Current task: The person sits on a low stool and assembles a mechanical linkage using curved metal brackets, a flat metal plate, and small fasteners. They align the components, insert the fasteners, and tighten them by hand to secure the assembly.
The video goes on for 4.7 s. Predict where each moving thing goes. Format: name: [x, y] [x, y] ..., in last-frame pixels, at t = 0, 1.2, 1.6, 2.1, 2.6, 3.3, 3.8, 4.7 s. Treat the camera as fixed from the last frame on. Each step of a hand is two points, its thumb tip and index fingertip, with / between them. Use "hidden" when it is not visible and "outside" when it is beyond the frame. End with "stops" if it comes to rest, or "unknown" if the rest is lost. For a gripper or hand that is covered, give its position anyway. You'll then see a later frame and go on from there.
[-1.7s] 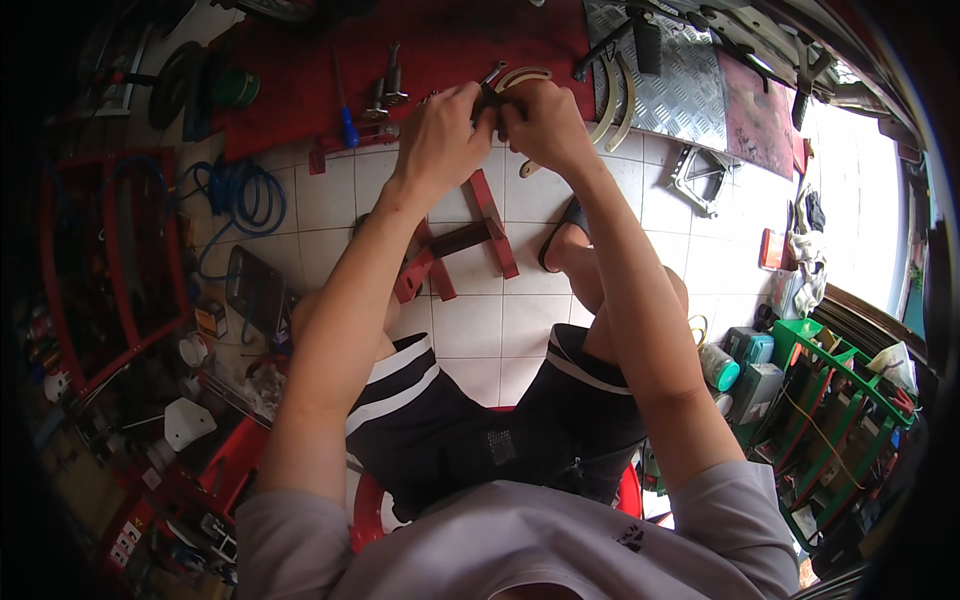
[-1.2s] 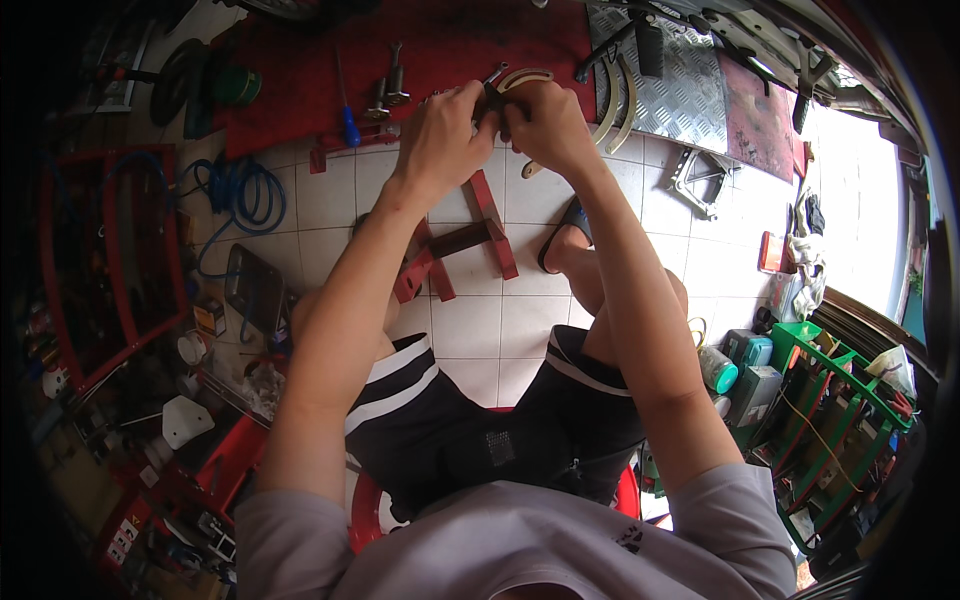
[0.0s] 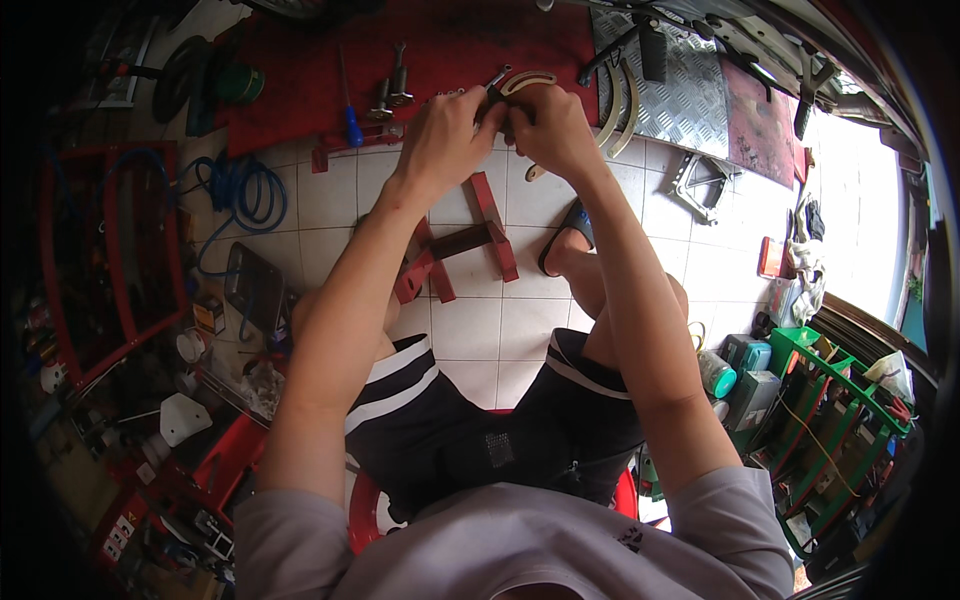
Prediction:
flat brass-coloured metal plate with bent ends: [501, 111] [503, 110] [505, 108] [504, 107] [506, 107] [503, 99] [506, 97] [524, 100]
small T-shaped slotted metal bracket: [494, 96] [493, 94] [500, 91] [500, 91] [502, 89] [495, 79] [500, 75] [522, 75]
small silver bolt with nut: hidden hidden hidden hidden hidden hidden [491, 87] [518, 97]
left hand: [494, 110]/[482, 111] [495, 109]/[483, 121] [498, 106]/[489, 99] [496, 104]/[486, 104] [499, 105]/[488, 105] [490, 94]/[484, 89] [492, 92]/[489, 80] [514, 98]/[521, 83]

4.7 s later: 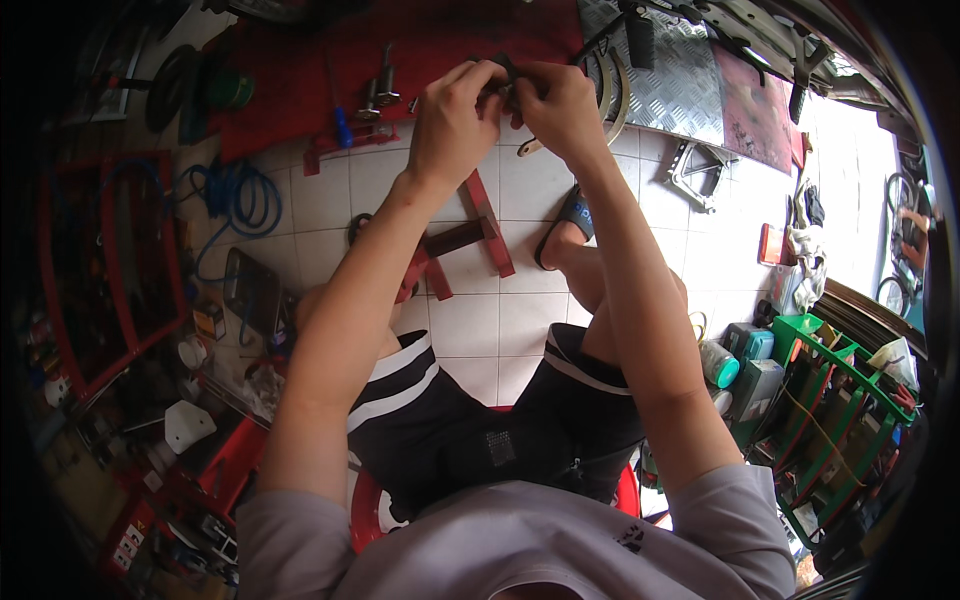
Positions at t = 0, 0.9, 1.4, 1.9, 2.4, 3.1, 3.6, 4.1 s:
flat brass-coloured metal plate with bent ends: [509, 93] [602, 67] [627, 56] [655, 69] [636, 64] [512, 115] [391, 98] [411, 91]
small T-shaped slotted metal bracket: [506, 67] hidden hidden hidden hidden [583, 58] [518, 95] [496, 119]
small silver bolt with nut: [502, 90] [495, 112] [511, 102] [507, 101] hidden hidden hidden hidden
left hand: [498, 92]/[504, 76] [499, 113]/[495, 111] [513, 108]/[506, 106] [502, 99]/[503, 96] [522, 47]/[526, 43] [484, 103]/[466, 119] [406, 101]/[396, 101] [398, 99]/[396, 101]
right hand: [527, 81]/[512, 76] [617, 74]/[606, 69] [641, 64]/[628, 58] [667, 76]/[647, 74] [652, 76]/[639, 70] [591, 55]/[580, 52] [549, 95]/[542, 90] [535, 122]/[524, 120]

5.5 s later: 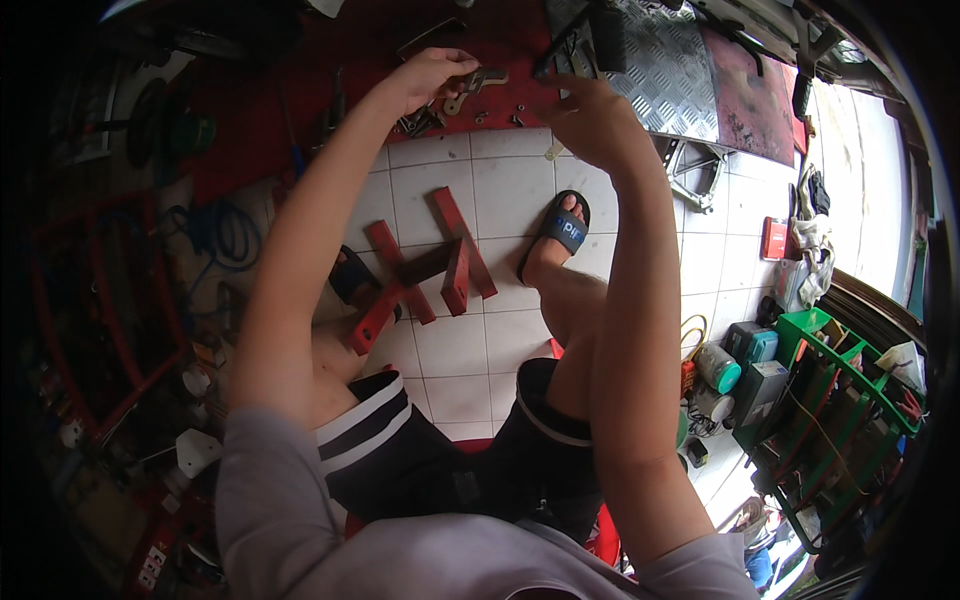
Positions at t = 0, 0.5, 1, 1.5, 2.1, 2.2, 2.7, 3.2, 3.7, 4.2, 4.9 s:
small T-shaped slotted metal bracket: [483, 78] [460, 52] [471, 55] stops
small silver wrench: [435, 97] [435, 97] [435, 97] [443, 93] [318, 112] [309, 116] [299, 124] stops
red metal H-shaped stand: [427, 264] [427, 264] [427, 264] [427, 264] [427, 264] [427, 264] [427, 273] [425, 273] [463, 265] [449, 246] [437, 240]
left hand: [474, 67]/[477, 70] [444, 49]/[453, 50] [407, 127]/[408, 124] [430, 116]/[421, 112] [320, 127]/[319, 138] [326, 135]/[320, 141] [375, 285]/[385, 288] [399, 293]/[405, 304] [425, 306]/[405, 288] [419, 256]/[410, 270] [393, 88]/[398, 105]
right hand: [535, 111]/[543, 89] [549, 96]/[553, 75] [535, 90]/[543, 69] [528, 102]/[534, 80] [546, 96]/[548, 80] [538, 103]/[545, 92] [521, 88]/[527, 88] [481, 102]/[485, 86] [516, 100]/[516, 94] [526, 99]/[528, 85] [580, 85]/[574, 76]

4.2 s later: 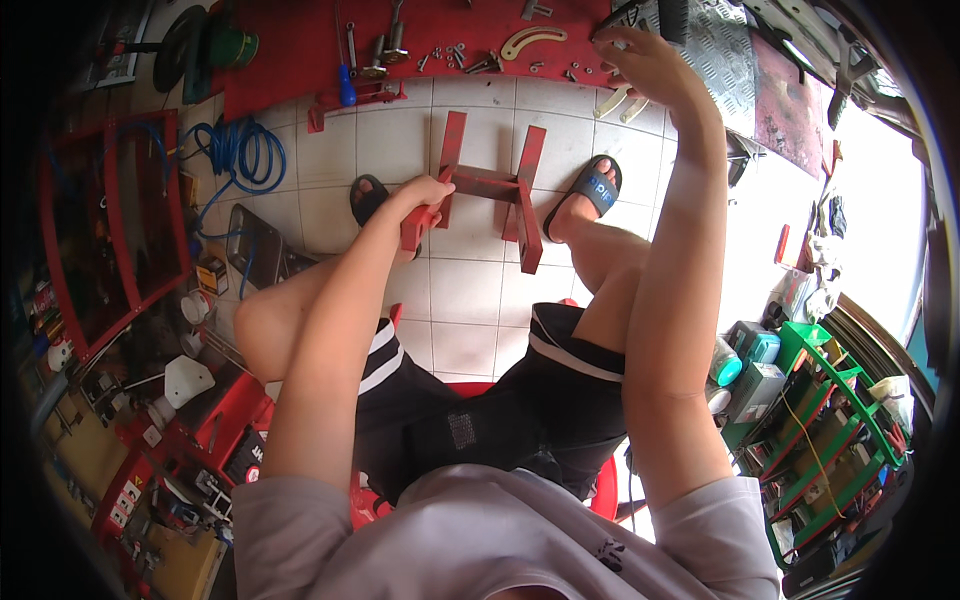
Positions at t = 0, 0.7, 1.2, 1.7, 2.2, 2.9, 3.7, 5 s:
flat brass-coloured metal plate with bent ends: outside outside outside [641, 81] [680, 94] [707, 92] [559, 46] [530, 53]
small T-shaped slotted metal bracket: [533, 9] [533, 9] [533, 9] [533, 9] [538, 9] outside [468, 55] [512, 55]
left hand: [452, 191]/[440, 203] [453, 25]/[454, 43] [451, 3]/[443, 17] [563, 86]/[542, 96] [528, 20]/[530, 13] [522, 1]/outside [475, 53]/[476, 46] [512, 52]/[503, 29]
right hand: [598, 47]/[598, 38] [650, 45]/[643, 39] [649, 40]/[639, 35] [641, 70]/[638, 70] [665, 77]/[660, 78] [696, 64]/[685, 69] [569, 39]/[551, 16] [545, 46]/[535, 25]

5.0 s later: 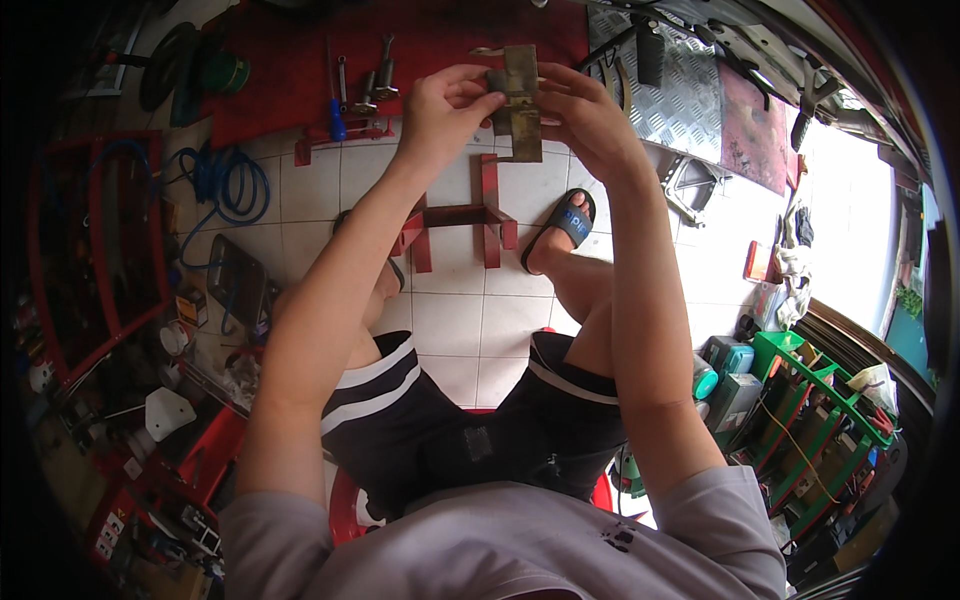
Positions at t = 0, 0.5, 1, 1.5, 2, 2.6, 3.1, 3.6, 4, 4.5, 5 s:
flat brass-coloured metal plate with bent ends: [523, 103] [557, 102] [641, 87] [657, 99] [667, 103] [664, 103] [635, 88] [491, 109] [475, 101] [488, 96] [502, 98]
small T-shaped slotted metal bracket: [502, 102] [538, 102] [622, 80] [638, 88] [647, 91] [643, 91] [615, 79] [473, 116] [449, 86] [465, 94] [480, 94]
small silver bolt with nut: hidden hidden hidden hidden hidden hidden [512, 74] [481, 87] [475, 93] [485, 93] [500, 96]
left hand: [501, 98]/[492, 75] [486, 81]/[486, 79] [459, 132]/[454, 126] [504, 109]/[504, 103] [496, 83]/[495, 81] [501, 108]/[510, 102] [520, 84]/[518, 76] [473, 98]/[480, 80] [463, 107]/[472, 91] [482, 102]/[488, 82] [472, 94]/[479, 51]
right hand: [533, 95]/[522, 72] [568, 99]/[560, 70] [654, 91]/[646, 65] [670, 96]/[660, 71] [681, 102]/[669, 73] [679, 101]/[664, 72] [650, 86]/[643, 65] [504, 103]/[492, 77] [485, 92]/[475, 68] [501, 91]/[494, 62] [509, 95]/[504, 63]

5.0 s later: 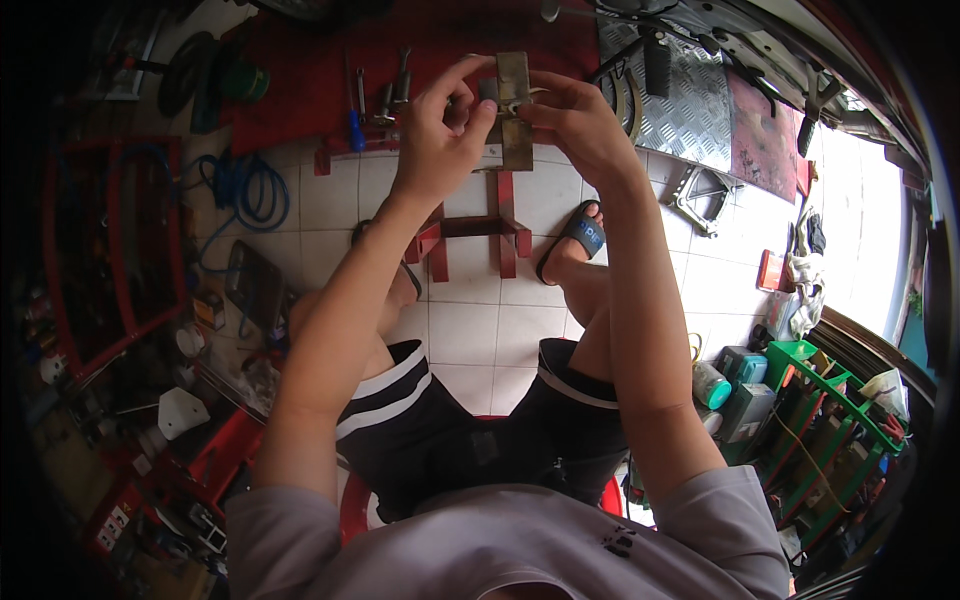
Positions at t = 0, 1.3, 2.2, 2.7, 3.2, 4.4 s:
small T-shaped slotted metal bracket: [494, 108] [496, 117] [506, 129] [503, 125] [508, 122] [509, 130]
left hand: [486, 108]/[492, 66] [505, 112]/[512, 102] [506, 120]/[508, 114] [509, 128]/[516, 113] [510, 124]/[521, 108] [514, 120]/[525, 104]

